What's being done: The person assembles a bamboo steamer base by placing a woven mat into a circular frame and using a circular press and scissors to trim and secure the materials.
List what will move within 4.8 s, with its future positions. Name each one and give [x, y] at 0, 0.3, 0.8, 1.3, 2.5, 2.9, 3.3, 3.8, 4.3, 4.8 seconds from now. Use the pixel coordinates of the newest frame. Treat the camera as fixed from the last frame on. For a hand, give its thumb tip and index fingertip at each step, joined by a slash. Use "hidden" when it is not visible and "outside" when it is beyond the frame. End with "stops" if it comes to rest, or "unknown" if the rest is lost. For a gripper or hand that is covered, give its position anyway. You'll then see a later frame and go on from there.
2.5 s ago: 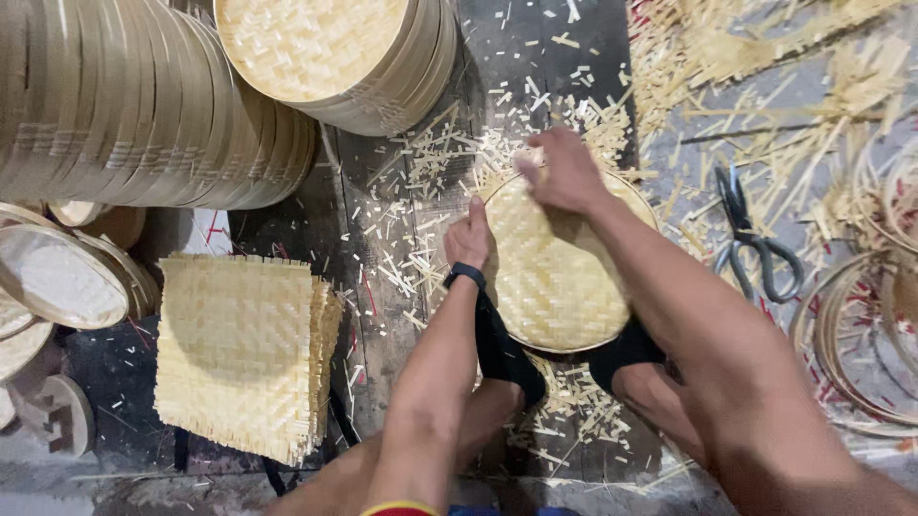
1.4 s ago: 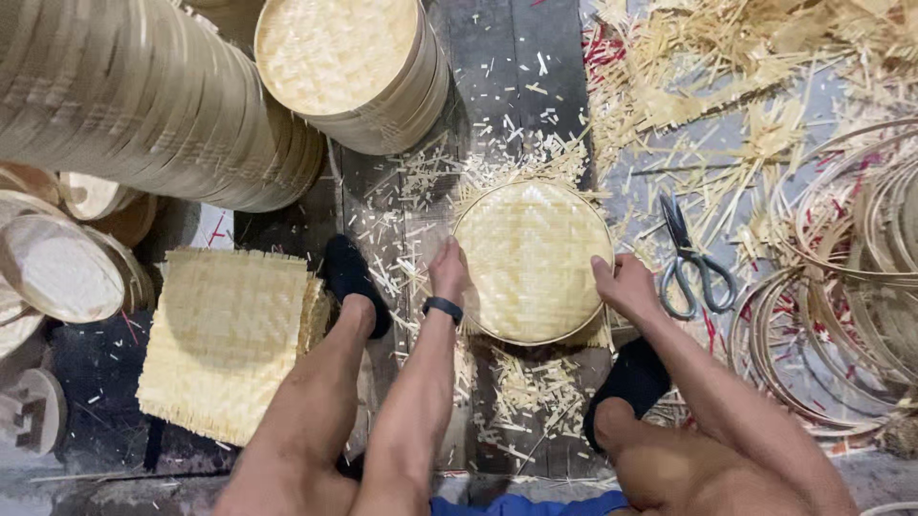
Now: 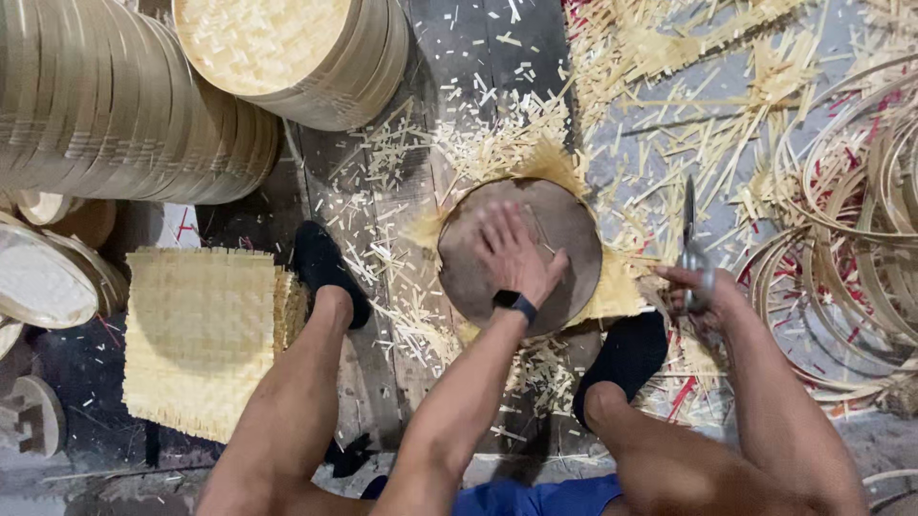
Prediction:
round woven bamboo tray with rim: [519, 254] [516, 257] [516, 257] [518, 261] [514, 271] [512, 271] [518, 276] [520, 280] [516, 282] [510, 279]
round wooden press mold: [519, 255] [516, 257] [516, 259] [518, 262] [514, 271] [510, 271] [516, 276] [518, 280] [515, 283] [508, 281]
large metal scissors: [691, 258] [677, 277] [645, 266] [629, 240] [610, 233] [589, 222] [600, 224] [595, 233] [583, 230] [585, 227]
left hand: [561, 252]/[499, 206] [560, 256]/[503, 215] [558, 270]/[507, 218] [559, 273]/[507, 220] [533, 311]/[541, 245] [566, 278]/[499, 225] [572, 289]/[517, 234] [561, 312]/[536, 245] [544, 332]/[549, 260] [552, 269]/[475, 253]
right hand: [660, 271]/[680, 247] [640, 282]/[634, 288] [628, 285]/[664, 270] [628, 253]/[662, 245] [622, 258]/[661, 255] [611, 249]/[635, 221] [623, 238]/[640, 215] [613, 251]/[642, 213] [583, 239]/[619, 227] [599, 246]/[627, 227]

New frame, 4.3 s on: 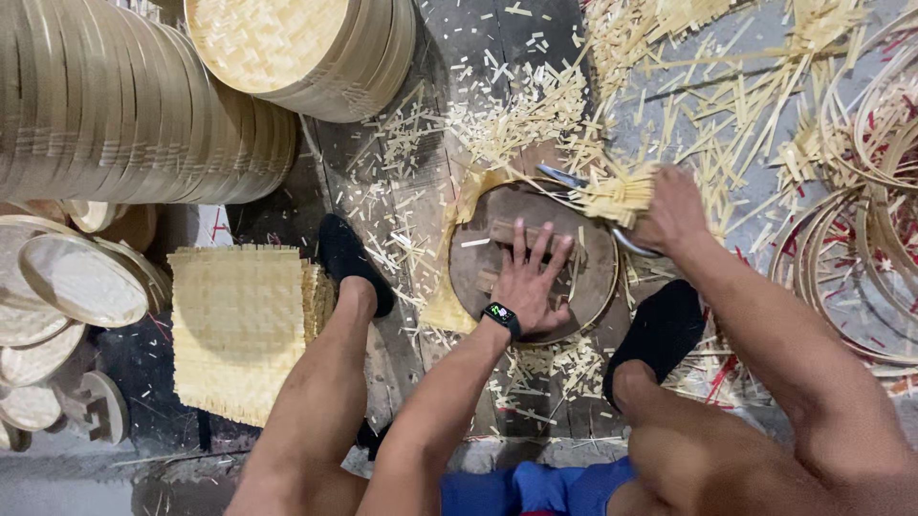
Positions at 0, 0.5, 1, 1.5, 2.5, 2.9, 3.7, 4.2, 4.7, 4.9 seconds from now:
large metal scissors: [605, 204] [608, 201] [612, 203] [603, 201] [613, 209] [632, 211] stops
left hand: [563, 310]/[567, 236] [571, 246]/[491, 231] [578, 274]/[508, 220] [573, 292]/[527, 222] [546, 291]/[557, 239] [550, 301]/[569, 253] [525, 323]/[563, 276] [530, 318]/[568, 291] [527, 316]/[558, 306] [529, 325]/[557, 315]
right hand: [606, 213]/[645, 199] [623, 220]/[654, 198] [623, 216]/[645, 208] [610, 207]/[645, 191] [653, 203]/[658, 185] [644, 216]/[674, 201] [644, 232]/[674, 207] [651, 212]/[677, 199] [639, 213]/[664, 215] [651, 223]/[666, 204]

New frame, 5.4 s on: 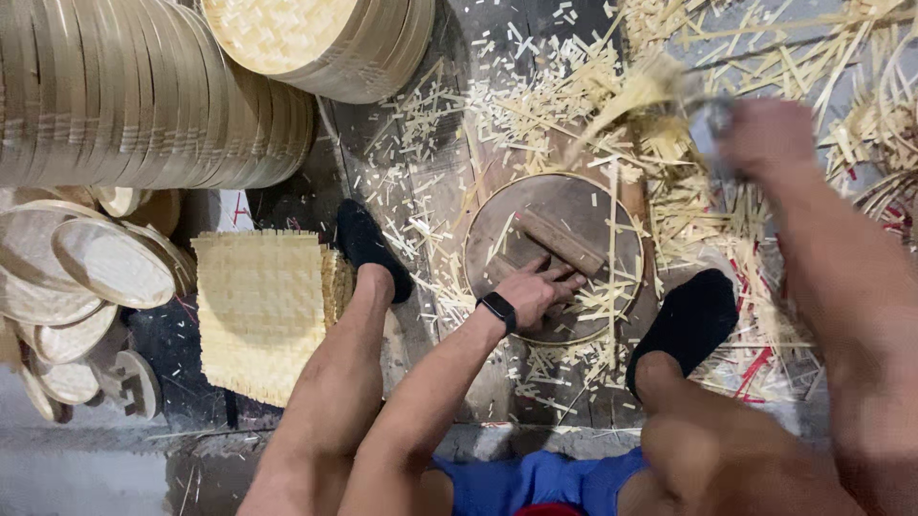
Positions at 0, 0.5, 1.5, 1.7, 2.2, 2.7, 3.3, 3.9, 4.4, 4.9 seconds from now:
round woven bamboo tray with rim: [554, 258] [552, 262] [557, 267] [555, 266] [552, 271] [555, 270] [571, 219] [554, 211] [611, 153] [579, 148]
round wooden press mold: [554, 258] [554, 261] [561, 266] [559, 265] [551, 271] [552, 271] [570, 220] [553, 210] [621, 184] [655, 252]
large metal scissors: [706, 106] [763, 159] stops
left hand: [543, 315]/[581, 290] [550, 195]/[547, 179] [598, 182]/[586, 172] [505, 181]/[506, 188] [481, 232]/[471, 231] [478, 264]/[472, 270] [517, 281]/[516, 280] [500, 254]/[491, 265] [540, 210]/[541, 181] [518, 166]/[507, 136]
right hand: [711, 137]/[724, 124] [650, 227]/[678, 220] [628, 240]/[640, 244] [630, 252]/[656, 239] [629, 261]/[642, 255] [632, 262]/[646, 259] [653, 240]/[659, 243] [591, 232]/[613, 200] [583, 221]/[590, 207] [706, 253]/[683, 237]

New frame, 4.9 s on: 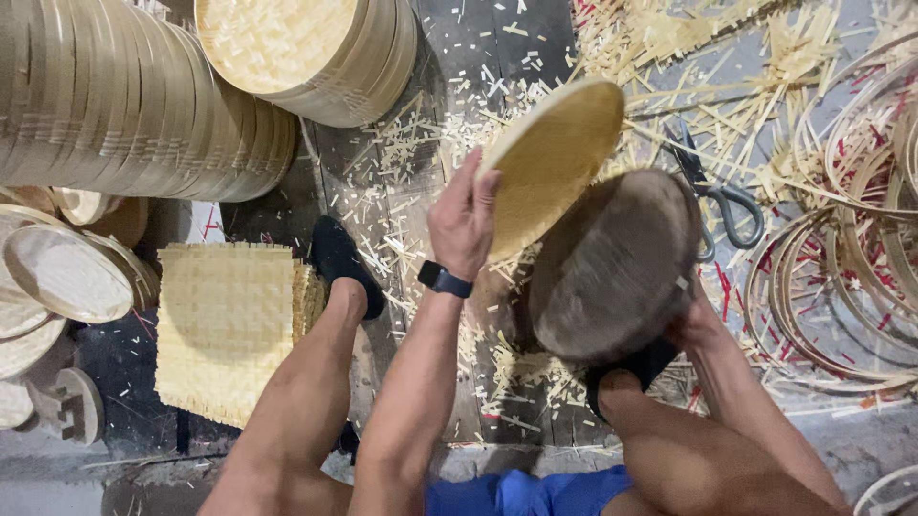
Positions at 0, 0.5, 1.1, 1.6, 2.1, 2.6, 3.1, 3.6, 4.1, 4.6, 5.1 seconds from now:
round woven bamboo tray with rim: [548, 169] [474, 206] [514, 219] [531, 148] outside outside [255, 1] [259, 33] stops
round wooden press mold: [614, 267] [587, 232] [521, 210] [521, 210] [521, 210] [521, 210] [521, 210] [521, 210] [521, 210] [521, 210] hidden
square woven bamboo mat: [225, 331] [225, 331] [225, 331] [225, 331] [225, 331] [225, 331] [225, 331] [225, 331] [225, 328] [283, 246] [534, 215]
left hand: [494, 180]/[484, 154] [373, 172]/[373, 213] [580, 257]/[562, 248] [488, 243]/[512, 221] [310, 73]/[317, 59] [312, 85]/[324, 79] [315, 92]/[323, 58] [329, 321]/[263, 288] [284, 347]/[284, 344] [314, 327]/[315, 295] [476, 260]/[452, 243]
right hand: [659, 270]/[639, 257] [594, 292]/[585, 282] [615, 301]/[615, 296] [620, 300]/[614, 295] [618, 298]/[613, 294] [617, 295]/[613, 290] [619, 297]/[614, 290] [624, 295]/[619, 290] [630, 291]/[625, 285] [627, 285]/[627, 277] [625, 232]/[634, 231]

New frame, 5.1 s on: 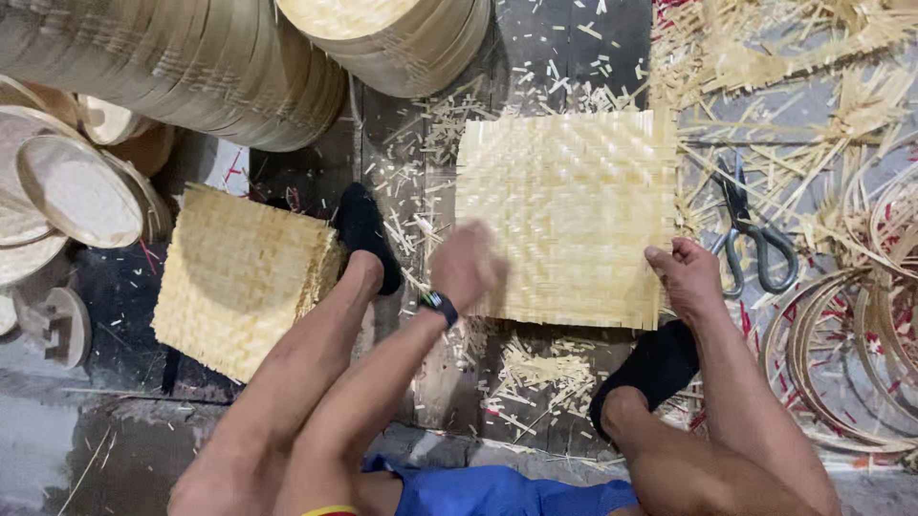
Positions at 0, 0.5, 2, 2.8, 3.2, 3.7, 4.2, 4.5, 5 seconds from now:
thin bamboo hoop: hidden hidden hidden outside [888, 139] [670, 250] [619, 187] [614, 241] [609, 238]
left hand: [498, 254]/[476, 233] [475, 224]/[462, 213] [468, 229]/[454, 222] [466, 187]/[414, 163] [523, 112]/[595, 108] [431, 155]/[433, 199] [394, 155]/[403, 198] [426, 178]/[440, 213] [427, 175]/[436, 206]
right hand: [649, 252]/[657, 253] [624, 254]/[654, 223] [824, 246]/[861, 231] outside outside outside/[913, 231] outside/[853, 277] [881, 180]/[773, 224] [812, 176]/[775, 215]

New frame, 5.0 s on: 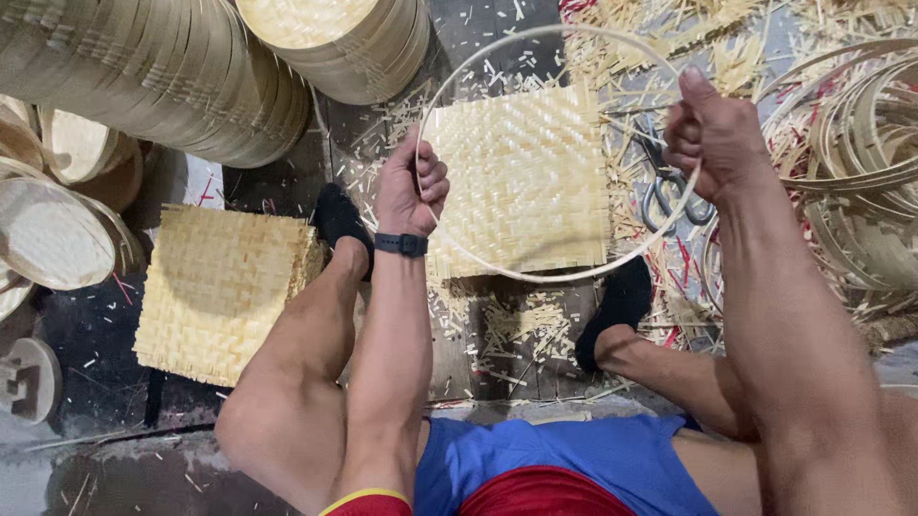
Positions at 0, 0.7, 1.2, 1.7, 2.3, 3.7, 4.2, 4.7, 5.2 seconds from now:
thin bamboo hoop: [561, 152] [519, 182] [520, 181] [523, 187] [521, 192] [526, 177] [525, 190] stops
left hand: [407, 129]/[418, 154] [439, 202]/[432, 192] [441, 201]/[435, 195] [442, 205]/[437, 202] [444, 203]/[438, 203] [509, 108]/[506, 112] [514, 114]/[504, 134] [508, 120]/[498, 139] [461, 139]/[462, 156]
right hand: [689, 70]/[673, 109] [595, 172]/[599, 160] [596, 174]/[604, 165] [599, 177]/[607, 171] [598, 178]/[601, 173] [527, 118]/[534, 96] [553, 99]/[563, 120] [563, 120]/[572, 147] [473, 110]/[506, 138]

